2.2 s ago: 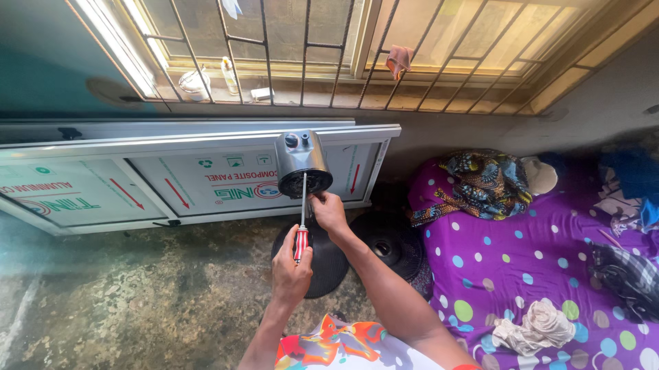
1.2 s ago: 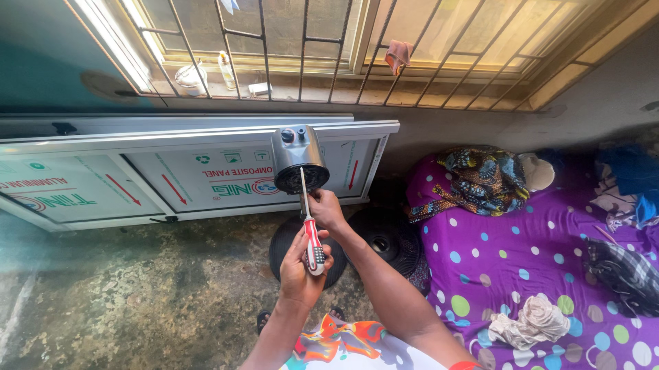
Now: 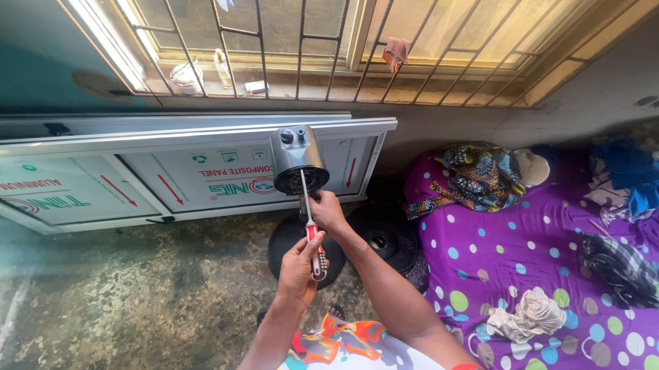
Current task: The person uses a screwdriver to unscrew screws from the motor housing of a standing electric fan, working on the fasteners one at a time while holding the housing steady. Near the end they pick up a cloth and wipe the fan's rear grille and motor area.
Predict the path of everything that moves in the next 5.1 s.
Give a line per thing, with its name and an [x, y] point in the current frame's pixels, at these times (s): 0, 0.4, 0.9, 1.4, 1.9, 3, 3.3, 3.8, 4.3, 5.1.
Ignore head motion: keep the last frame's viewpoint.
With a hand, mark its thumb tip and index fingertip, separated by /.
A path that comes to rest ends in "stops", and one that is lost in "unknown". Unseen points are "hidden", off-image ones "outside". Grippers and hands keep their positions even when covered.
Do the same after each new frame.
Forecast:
screwdriver with red and white flag-pattern handle: [311, 226] [315, 227] [314, 229] [318, 225] stops
left hand: [318, 237]/[322, 236] [313, 239]/[315, 229] [320, 242]/[315, 230] [313, 240]/[320, 228] [313, 237]/[320, 224] [335, 243]/[336, 235] [323, 246]/[326, 227] [322, 242]/[325, 227] [328, 244]/[332, 233] [319, 246]/[323, 227]
right hand: [303, 194]/[304, 204] [303, 196]/[304, 203] [306, 200]/[305, 206] [337, 225]/[334, 237] [344, 260]/[329, 282] [331, 272]/[345, 267] [352, 258]/[335, 278] [344, 263]/[337, 272] [330, 273]/[344, 275] [347, 258]/[337, 275]

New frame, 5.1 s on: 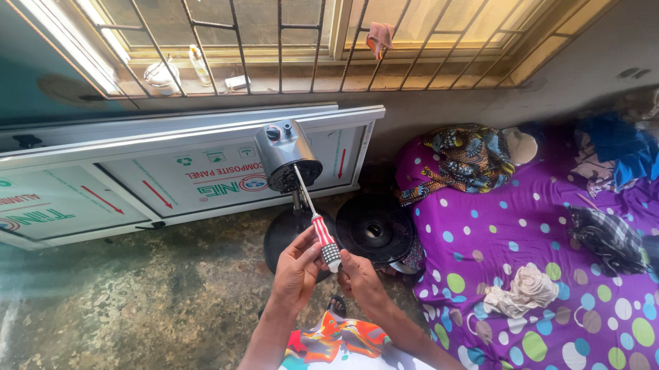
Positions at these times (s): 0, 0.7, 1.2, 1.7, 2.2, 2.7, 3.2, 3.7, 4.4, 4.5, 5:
screwdriver with red and white flag-pattern handle: [318, 221] [309, 224] [289, 226] [287, 232] [276, 244] [277, 246] [278, 247] [278, 248] [285, 251] [287, 247] [290, 243]
left hand: [317, 244]/[319, 225] [309, 247]/[316, 228] [277, 246]/[291, 229] [273, 253]/[288, 233] [263, 265]/[276, 244] [263, 268]/[277, 247] [264, 267]/[277, 246] [264, 269]/[276, 247] [290, 265]/[283, 254] [293, 261]/[286, 250] [298, 258]/[290, 247]
right hand: [346, 254]/[337, 272] [343, 225]/[337, 238] [308, 163]/[303, 173] [304, 163]/[304, 171] [306, 165]/[308, 174] [303, 164]/[302, 171] [303, 167]/[309, 171] [337, 190]/[333, 199] [327, 228]/[322, 239] [317, 223]/[312, 234] [310, 222]/[304, 233]

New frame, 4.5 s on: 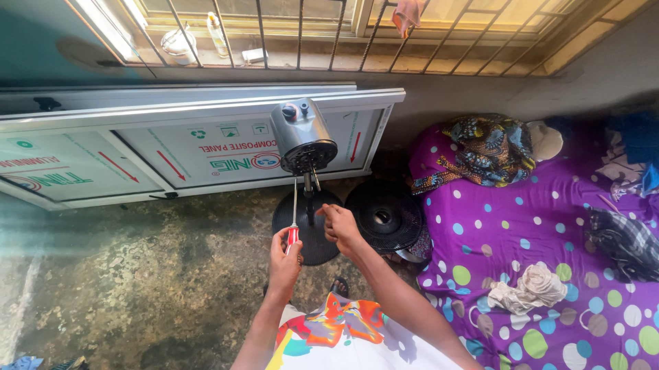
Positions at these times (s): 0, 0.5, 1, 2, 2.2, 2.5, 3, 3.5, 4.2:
screwdriver with red and white flag-pattern handle: [295, 227] [298, 223] [307, 222] [314, 220] [313, 219] [306, 220] [307, 219] [313, 220] [313, 220]
left hand: [299, 241]/[293, 230] [304, 239]/[297, 227] [322, 246]/[300, 221] [338, 243]/[307, 215] [336, 240]/[306, 214] [320, 238]/[298, 218] [305, 235]/[307, 221] [324, 237]/[320, 231] [317, 238]/[317, 227]
right hand: [326, 205]/[320, 216] [318, 204]/[313, 214] [330, 214]/[325, 224] [340, 228]/[333, 242] [341, 229]/[334, 243] [341, 230]/[334, 244] [323, 247]/[319, 263] [319, 261]/[335, 258] [323, 251]/[326, 260]

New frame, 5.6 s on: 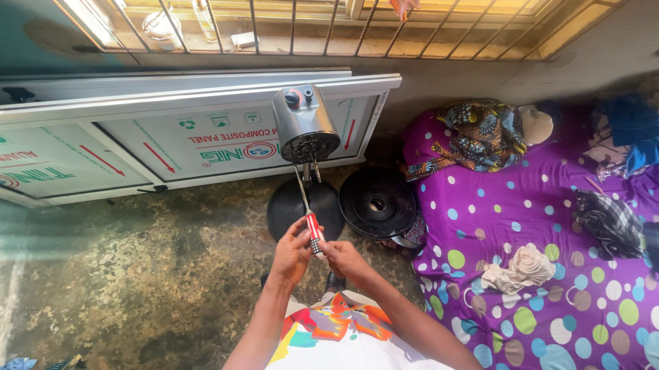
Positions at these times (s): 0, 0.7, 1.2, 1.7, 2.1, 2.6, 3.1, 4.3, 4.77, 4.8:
screwdriver with red and white flag-pattern handle: [310, 215] [312, 214] [311, 215] [315, 214] [315, 214] [314, 214] [313, 213] [307, 217] [292, 226] [292, 227]
left hand: [308, 231]/[310, 219] [309, 231]/[309, 220] [312, 229]/[313, 220] [325, 229]/[319, 219] [312, 228]/[313, 219] [312, 230]/[313, 217] [313, 231]/[313, 216] [308, 225]/[310, 215] [296, 238]/[296, 226] [295, 239]/[295, 227]
right hand: [322, 242]/[324, 257] [320, 243]/[320, 257] [324, 242]/[321, 252] [317, 251]/[330, 248] [321, 244]/[320, 253] [330, 242]/[320, 258] [329, 239]/[323, 254] [322, 239]/[323, 251] [307, 180]/[301, 179] [305, 175]/[301, 174]

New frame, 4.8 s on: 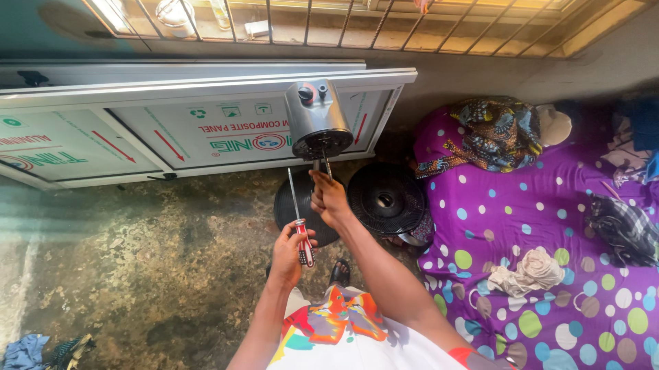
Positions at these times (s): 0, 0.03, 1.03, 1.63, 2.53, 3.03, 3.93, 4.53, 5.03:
screwdriver with red and white flag-pattern handle: [300, 221] [299, 221] [292, 178] [295, 208] [296, 215] [298, 214] [294, 213] [293, 207] [284, 239]
left hand: [303, 233]/[303, 221] [302, 234]/[302, 222] [310, 180]/[299, 170] [305, 212]/[301, 206] [303, 218]/[303, 212] [304, 218]/[305, 212] [300, 217]/[301, 211] [300, 210]/[300, 203] [289, 243]/[291, 236]
right hand: [316, 175]/[311, 174] [315, 170]/[310, 169] [313, 165]/[316, 168] [315, 163]/[321, 175] [314, 164]/[316, 173] [312, 167]/[313, 170] [310, 168]/[304, 169] [311, 169]/[311, 176] [340, 198]/[329, 205]

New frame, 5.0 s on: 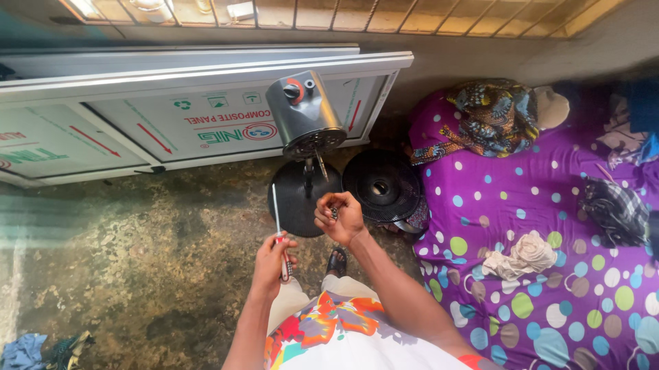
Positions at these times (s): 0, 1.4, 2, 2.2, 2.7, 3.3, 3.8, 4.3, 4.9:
screwdriver with red and white flag-pattern handle: [279, 235] [268, 146] [268, 159] [275, 201] [319, 234] [309, 203] stops
left hand: [285, 240]/[286, 232] [290, 146]/[283, 144] [286, 158]/[274, 154] [290, 202]/[278, 194] [322, 272]/[299, 224] [318, 225]/[314, 219] [310, 222]/[305, 216] [309, 223]/[303, 216] [316, 223]/[307, 215]
right hand: [335, 193]/[325, 202] [332, 132]/[336, 131] [332, 138]/[335, 136] [342, 141]/[342, 140] [328, 199]/[319, 207] [326, 155]/[327, 161] [323, 160]/[322, 168] [323, 159]/[324, 176] [319, 160]/[320, 180]

